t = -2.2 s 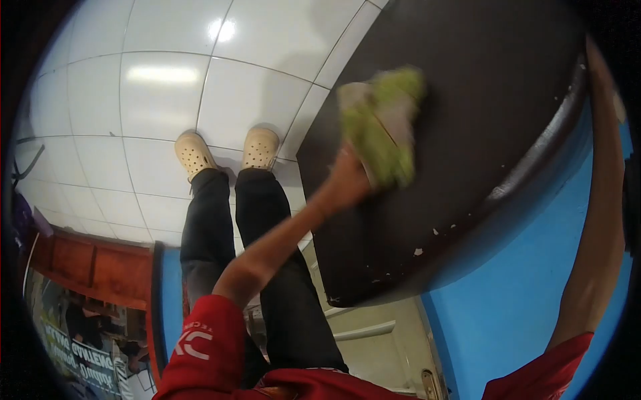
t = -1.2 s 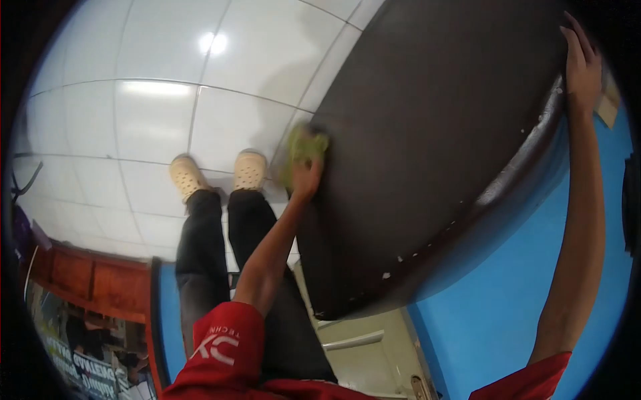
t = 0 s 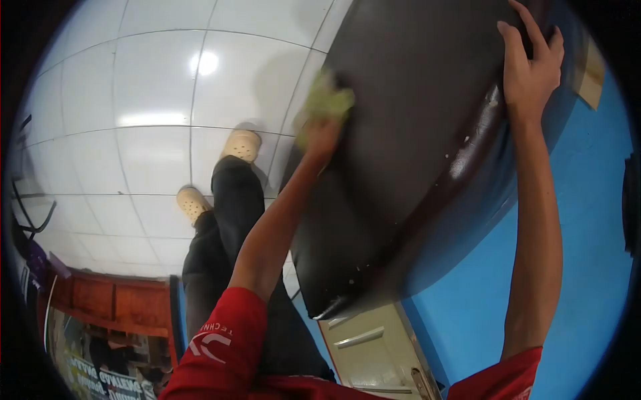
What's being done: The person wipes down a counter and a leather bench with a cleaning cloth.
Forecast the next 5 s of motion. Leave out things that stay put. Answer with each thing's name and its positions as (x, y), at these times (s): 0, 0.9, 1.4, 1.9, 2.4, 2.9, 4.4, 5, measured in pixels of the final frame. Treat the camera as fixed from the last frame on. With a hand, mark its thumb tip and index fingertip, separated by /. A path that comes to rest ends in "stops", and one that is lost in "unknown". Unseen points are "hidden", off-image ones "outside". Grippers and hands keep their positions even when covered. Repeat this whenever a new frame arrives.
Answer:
green cleaning cloth: (324, 107) (344, 131) (407, 20) outside outside outside hidden hidden
left hand: (338, 118)/(336, 115) (367, 162)/(355, 147) (429, 55)/(411, 32) outside outside outside unknown
right hand: (514, 38)/(524, 18) (508, 17)/(509, 5) (519, 15)/(527, 5) unknown

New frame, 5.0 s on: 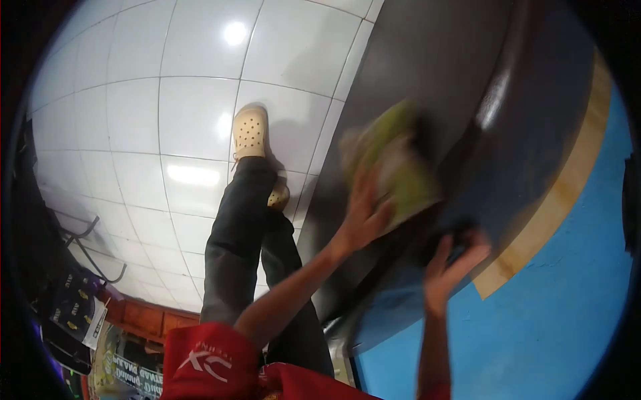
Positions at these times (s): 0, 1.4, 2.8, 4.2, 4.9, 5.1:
green cleaning cloth: (393, 165) (355, 118) (358, 75) outside (371, 32) outside
left hand: (398, 204)/(384, 161) (372, 121)/(358, 114) (369, 74)/(378, 89) outside (393, 25)/(384, 32) outside
right hand: (444, 241)/(475, 225) (535, 58)/(556, 53) (532, 61)/(550, 52) unknown

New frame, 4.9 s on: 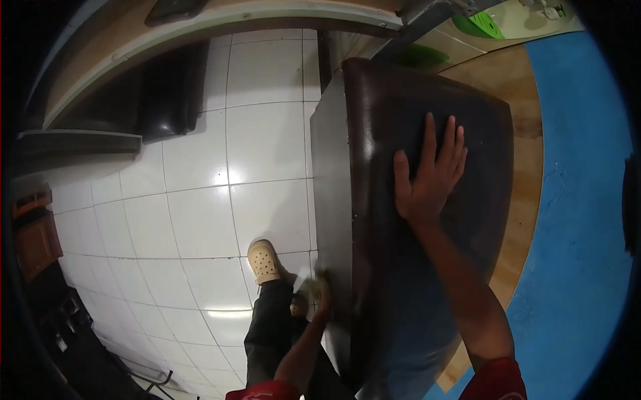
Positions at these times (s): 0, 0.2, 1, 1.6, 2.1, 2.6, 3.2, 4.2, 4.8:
green cleaning cloth: (314, 285) (317, 167) (328, 78) (335, 244) (314, 360) (241, 211) (242, 139) (164, 211) (168, 232)
small black padded stool: (170, 92) (170, 92) (170, 92) (170, 92) (170, 92) (170, 92) (166, 99) (188, 210) (199, 196)
left hand: (325, 276)/(324, 270) (316, 189)/(322, 179) (319, 92)/(330, 89) (347, 292)/(350, 272) (307, 369)/(324, 355) (189, 250)/(203, 247) (159, 127)/(170, 127) (179, 262)/(175, 255) (187, 256)/(182, 250)
right hand: (401, 150)/(431, 116) (402, 151)/(432, 116) (401, 152)/(432, 117) (352, 284)/(376, 251) (313, 382)/(315, 363) (249, 203)/(254, 190) (255, 146)/(252, 139) (162, 233)/(161, 229) (164, 245)/(167, 236)

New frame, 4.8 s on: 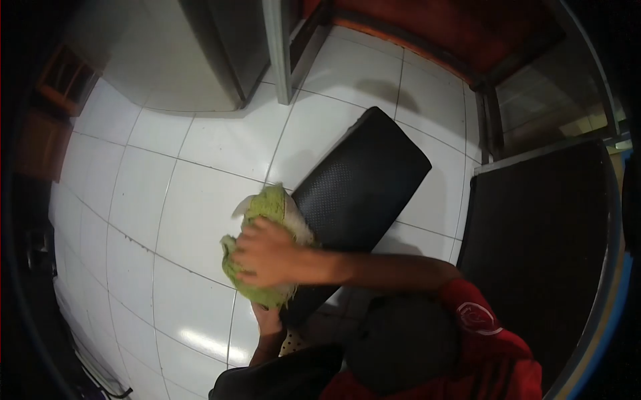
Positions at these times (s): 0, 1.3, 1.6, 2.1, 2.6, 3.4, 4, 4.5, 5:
green cleaning cloth: (266, 238) (397, 118) (315, 250) (318, 182) (351, 103) (382, 104) (318, 266) (271, 235) (290, 153)
small black padded stool: (340, 205) (330, 185) (334, 168) (342, 169) (329, 197) (334, 198) (328, 182) (332, 189) (330, 202)
left hand: (279, 293)/(260, 277) (293, 274)/(284, 256) (268, 270)/(260, 254) (232, 272)/(257, 248) (280, 272)/(252, 256) (279, 273)/(250, 256) (275, 270)/(251, 257) (238, 273)/(256, 253) (286, 264)/(255, 251)
right hand: (249, 257)/(259, 244) (403, 120)/(407, 106) (315, 291)/(303, 278) (276, 237)/(266, 210) (308, 123)/(317, 111) (380, 95)/(388, 91) (341, 282)/(336, 260) (283, 277)/(266, 265) (273, 204)/(282, 189)

